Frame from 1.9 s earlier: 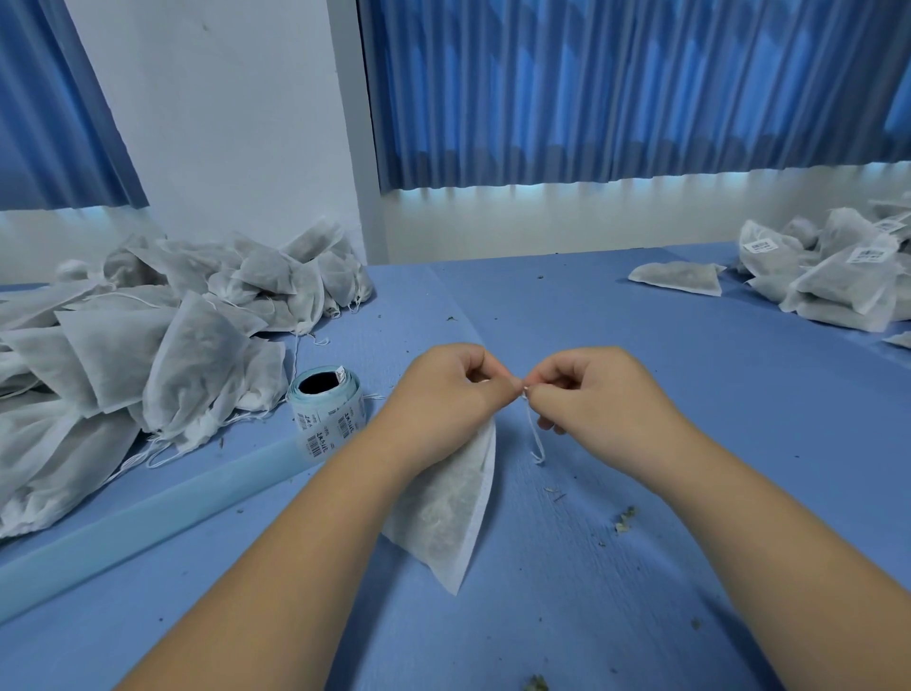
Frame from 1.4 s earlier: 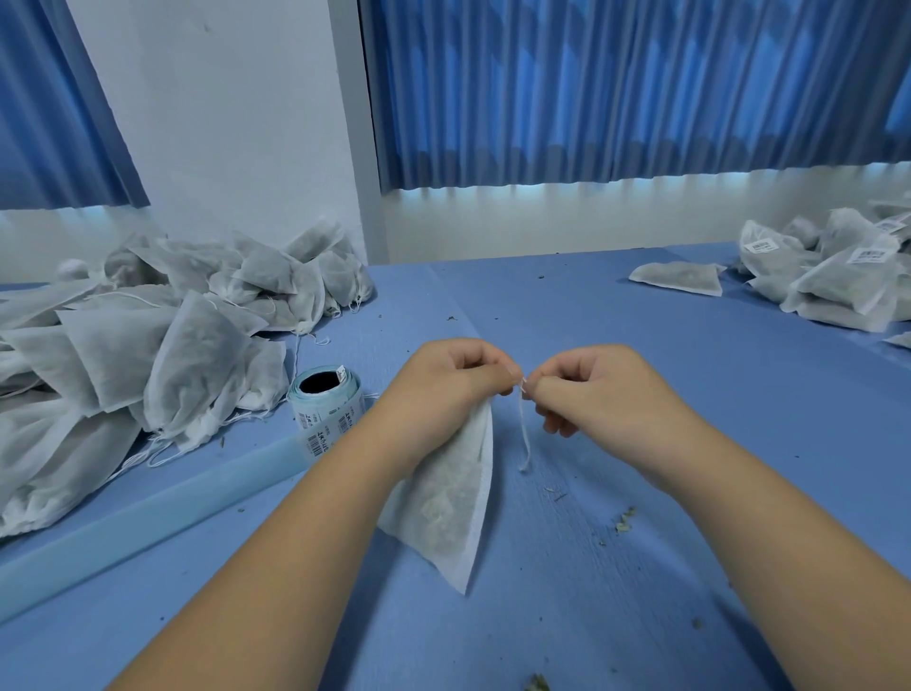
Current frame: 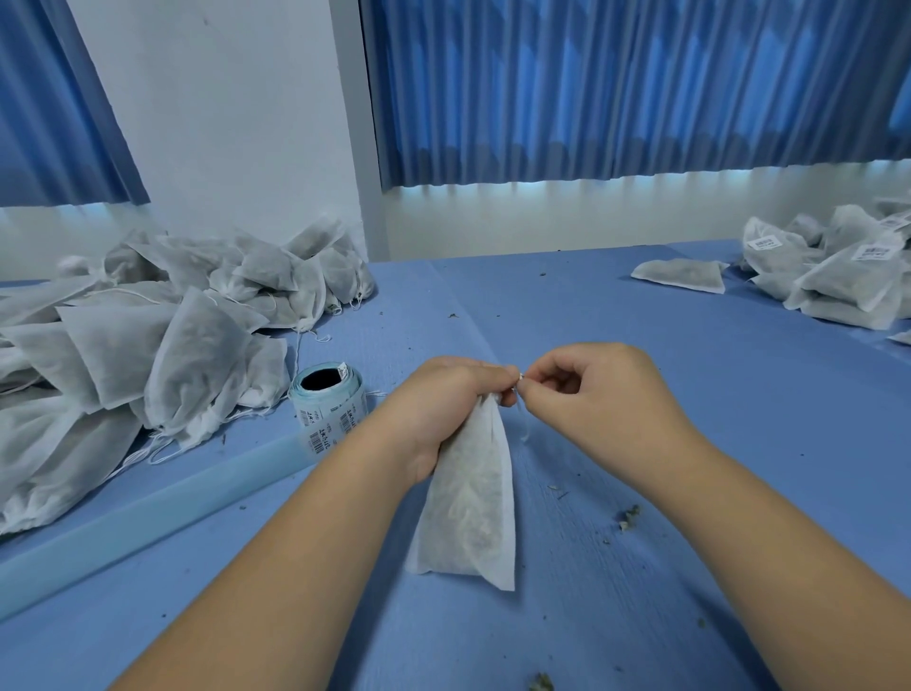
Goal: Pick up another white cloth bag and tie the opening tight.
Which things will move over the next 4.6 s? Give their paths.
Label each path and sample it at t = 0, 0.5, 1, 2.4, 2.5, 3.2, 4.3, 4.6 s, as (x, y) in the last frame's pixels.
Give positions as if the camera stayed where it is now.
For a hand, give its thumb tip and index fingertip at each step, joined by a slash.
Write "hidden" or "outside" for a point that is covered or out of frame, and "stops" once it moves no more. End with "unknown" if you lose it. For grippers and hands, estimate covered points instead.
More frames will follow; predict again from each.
white drawstring cloth bag: (468, 499) (457, 494) (457, 483) (497, 451) (501, 449) (500, 434) (231, 499) (234, 519)
left hand: (517, 379)/(511, 404) (519, 374)/(518, 393) (513, 352)/(509, 379) (521, 384)/(496, 405) (525, 375)/(498, 398) (502, 367)/(513, 374) (221, 454)/(221, 446) (202, 479)/(198, 487)
right hand: (518, 383)/(516, 406) (553, 372)/(556, 389) (557, 349)/(561, 357) (560, 330)/(589, 337) (523, 363)/(550, 365) (513, 410)/(508, 414) (356, 444)/(343, 394) (305, 441)/(287, 384)

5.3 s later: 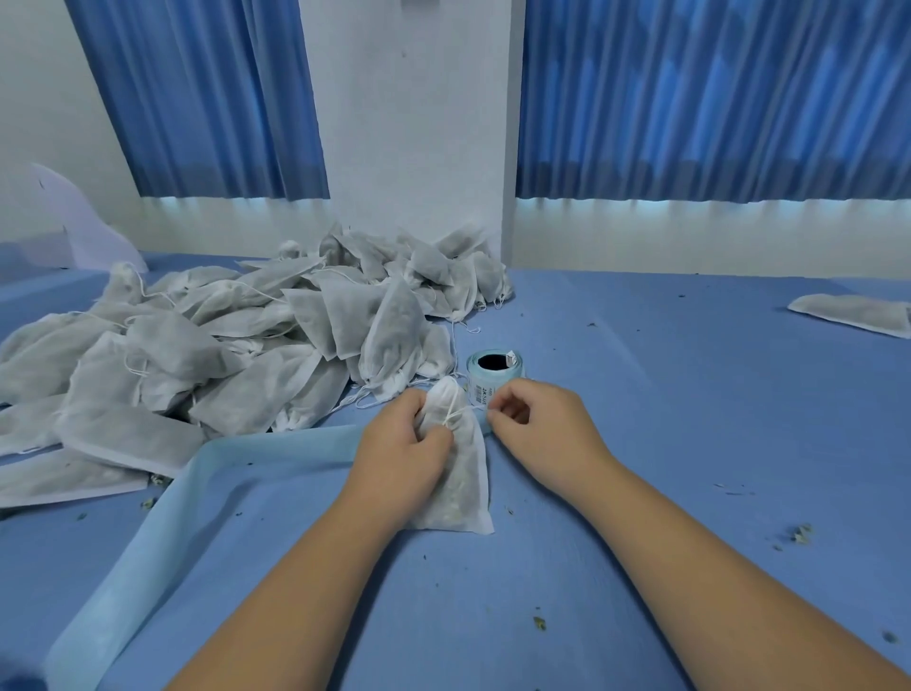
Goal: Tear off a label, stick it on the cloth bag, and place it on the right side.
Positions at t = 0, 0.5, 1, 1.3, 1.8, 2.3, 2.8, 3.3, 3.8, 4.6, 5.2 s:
white drawstring cloth bag: (454, 467) (455, 464) (456, 457) (563, 405) (624, 449) (634, 465) (624, 456) (619, 440) (638, 445) (651, 440) (780, 392)
white barcode label: (484, 396) (510, 422) (552, 406) (643, 370) (645, 359) (629, 381) (623, 391) (615, 392) (628, 409) (631, 393) (747, 358)
left hand: (430, 426)/(420, 433) (429, 422)/(416, 432) (436, 413)/(436, 421) (560, 367)/(569, 344) (642, 417)/(644, 387) (651, 441)/(661, 404) (643, 424)/(664, 394) (626, 383)/(638, 376) (647, 372)/(642, 414) (667, 391)/(665, 400) (762, 354)/(785, 380)
right hand: (493, 414)/(488, 417) (520, 424)/(518, 409) (576, 407)/(546, 392) (669, 390)/(639, 368) (676, 380)/(657, 365) (668, 389)/(658, 367) (672, 403)/(646, 399) (642, 403)/(654, 397) (656, 390)/(644, 398) (670, 370)/(642, 392) (822, 413)/(826, 412)

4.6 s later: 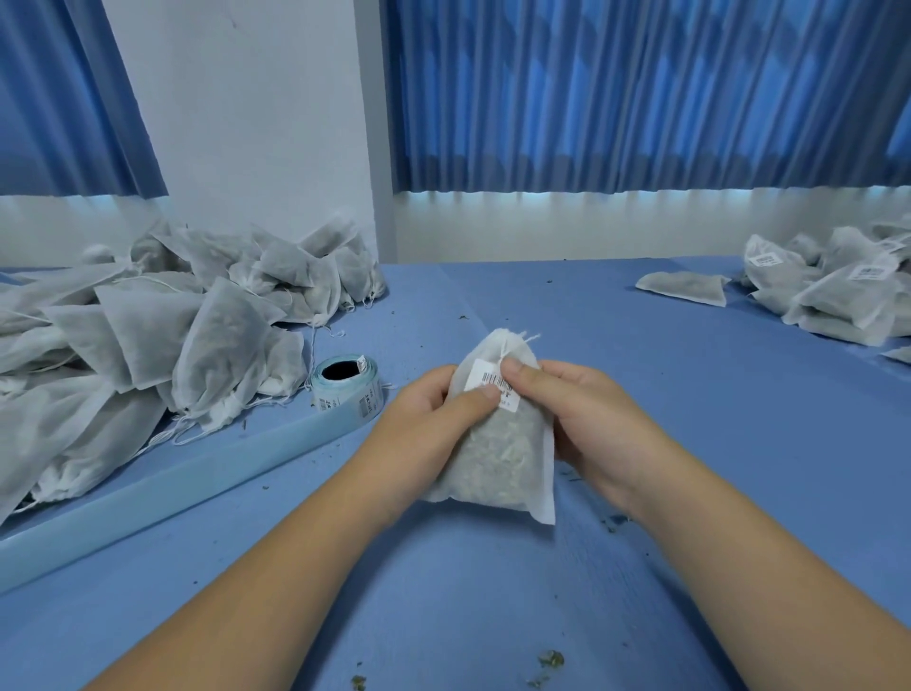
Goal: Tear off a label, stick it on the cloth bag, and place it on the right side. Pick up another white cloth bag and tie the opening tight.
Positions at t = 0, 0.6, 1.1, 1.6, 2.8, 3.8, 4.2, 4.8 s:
white drawstring cloth bag: (501, 435) (614, 370) (777, 279) (756, 292) stops
white drawstring cloth bag: (221, 350) (221, 350) (221, 350) (221, 350) (289, 274) (437, 343) (466, 378) (473, 385)
white barcode label: (492, 385) (593, 339) (760, 269) (744, 278) stops
left hand: (495, 386)/(503, 393) (590, 336)/(613, 359) (663, 328)/(673, 325) (492, 320)/(511, 320) (279, 276)/(261, 288) (440, 349)/(430, 351) (446, 350)/(444, 347) (492, 374)/(500, 382)
right hand: (501, 363)/(482, 387) (642, 388)/(646, 386) (795, 335)/(786, 336) (530, 323)/(524, 325) (406, 369)/(396, 373) (435, 372)/(470, 400) (484, 385)/(485, 400) (514, 355)/(502, 367)

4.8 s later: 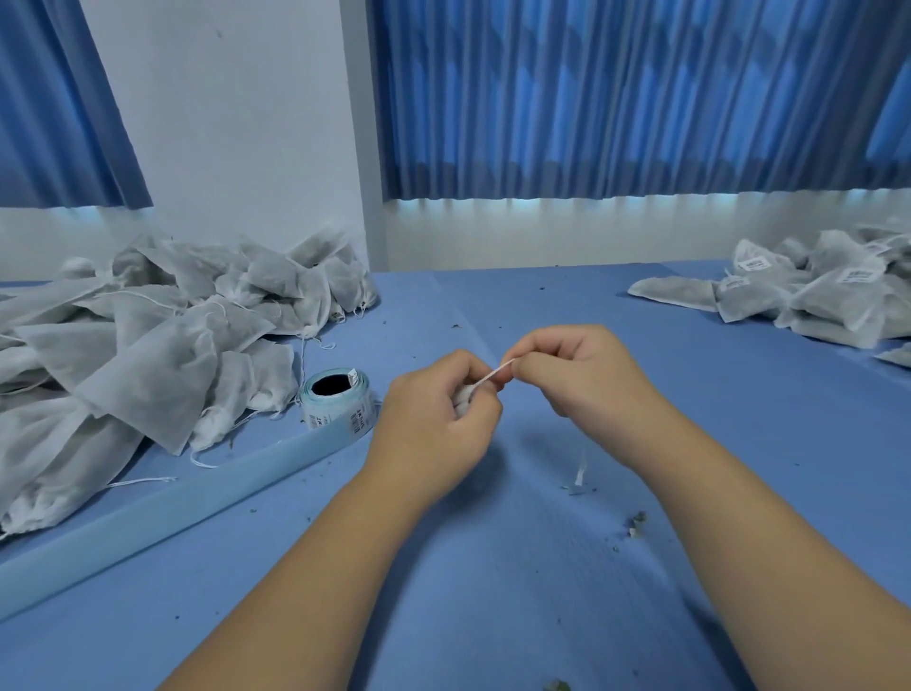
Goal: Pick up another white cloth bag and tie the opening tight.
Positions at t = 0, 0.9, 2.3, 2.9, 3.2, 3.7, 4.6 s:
white drawstring cloth bag: (468, 398) (443, 466) (421, 503) (423, 510) (426, 510) (432, 500) (434, 505)
left hand: (488, 388)/(496, 396) (480, 369)/(498, 401) (469, 397)/(465, 414) (481, 413)/(477, 425) (486, 412)/(478, 422) (476, 394)/(467, 414) (477, 392)/(469, 410)
right hand: (509, 367)/(498, 380) (502, 361)/(497, 381) (473, 402)/(478, 409) (484, 408)/(491, 419) (488, 407)/(493, 419) (474, 396)/(484, 390) (478, 401)/(479, 420)

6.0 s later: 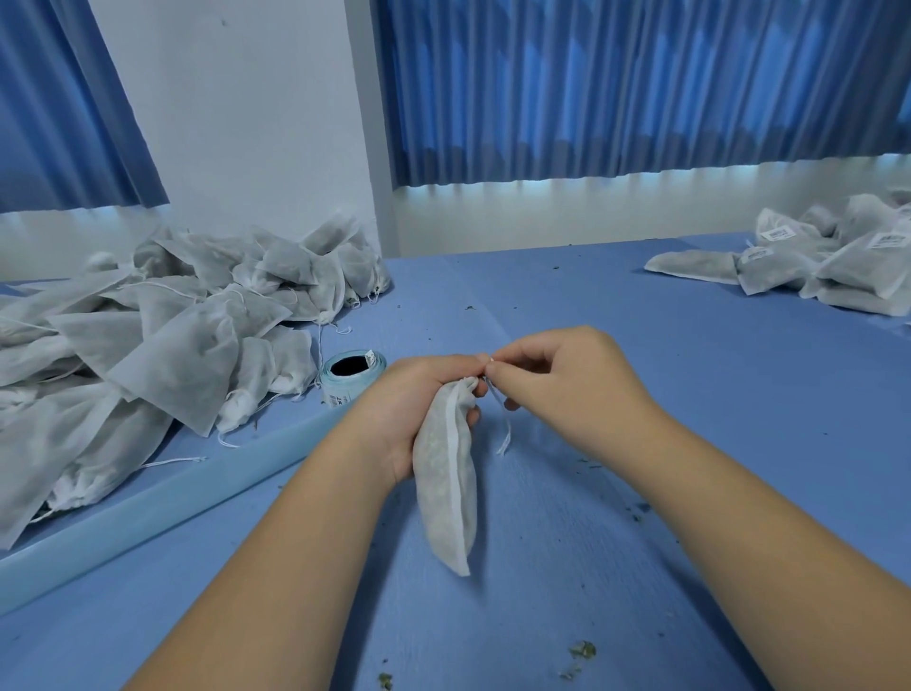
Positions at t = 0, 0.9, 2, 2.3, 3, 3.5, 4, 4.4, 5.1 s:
white drawstring cloth bag: (447, 474) (441, 482) (447, 472) (451, 484) (510, 410) (493, 410) (478, 407) (261, 455) (239, 508)
left hand: (491, 367)/(485, 383) (501, 369)/(501, 386) (487, 366)/(482, 386) (512, 359)/(524, 382) (506, 352)/(505, 373) (501, 352)/(490, 372) (480, 380)/(482, 367) (236, 427)/(248, 424) (204, 478)/(191, 470)
right hand: (484, 360)/(479, 381) (516, 331)/(531, 335) (533, 334)/(560, 366) (566, 318)/(599, 320) (528, 339)/(553, 343) (501, 382)/(491, 387) (520, 378)/(474, 379) (421, 455)/(391, 441) (369, 415)/(348, 372)

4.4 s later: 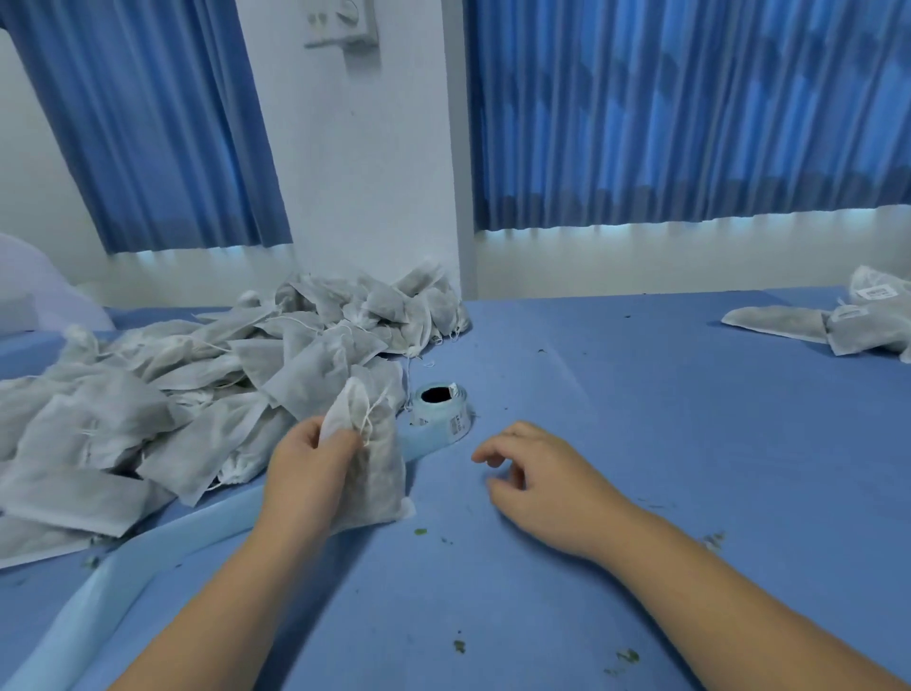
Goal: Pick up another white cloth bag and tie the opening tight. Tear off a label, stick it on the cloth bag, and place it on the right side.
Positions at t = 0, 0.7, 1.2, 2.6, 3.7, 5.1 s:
white drawstring cloth bag: (367, 460) (350, 500) (341, 500) (347, 501) (524, 440) (558, 473)
white barcode label: hidden (443, 425) (442, 429) (468, 454) (568, 384) (565, 407)
left hand: (351, 436)/(360, 434) (327, 473)/(320, 465) (319, 470)/(313, 466) (318, 473)/(314, 474) (531, 402)/(533, 391) (559, 435)/(573, 406)
right hand: (492, 475)/(468, 461) (450, 438)/(434, 400) (441, 440)/(425, 414) (479, 442)/(458, 437) (584, 406)/(548, 396) (598, 408)/(573, 409)

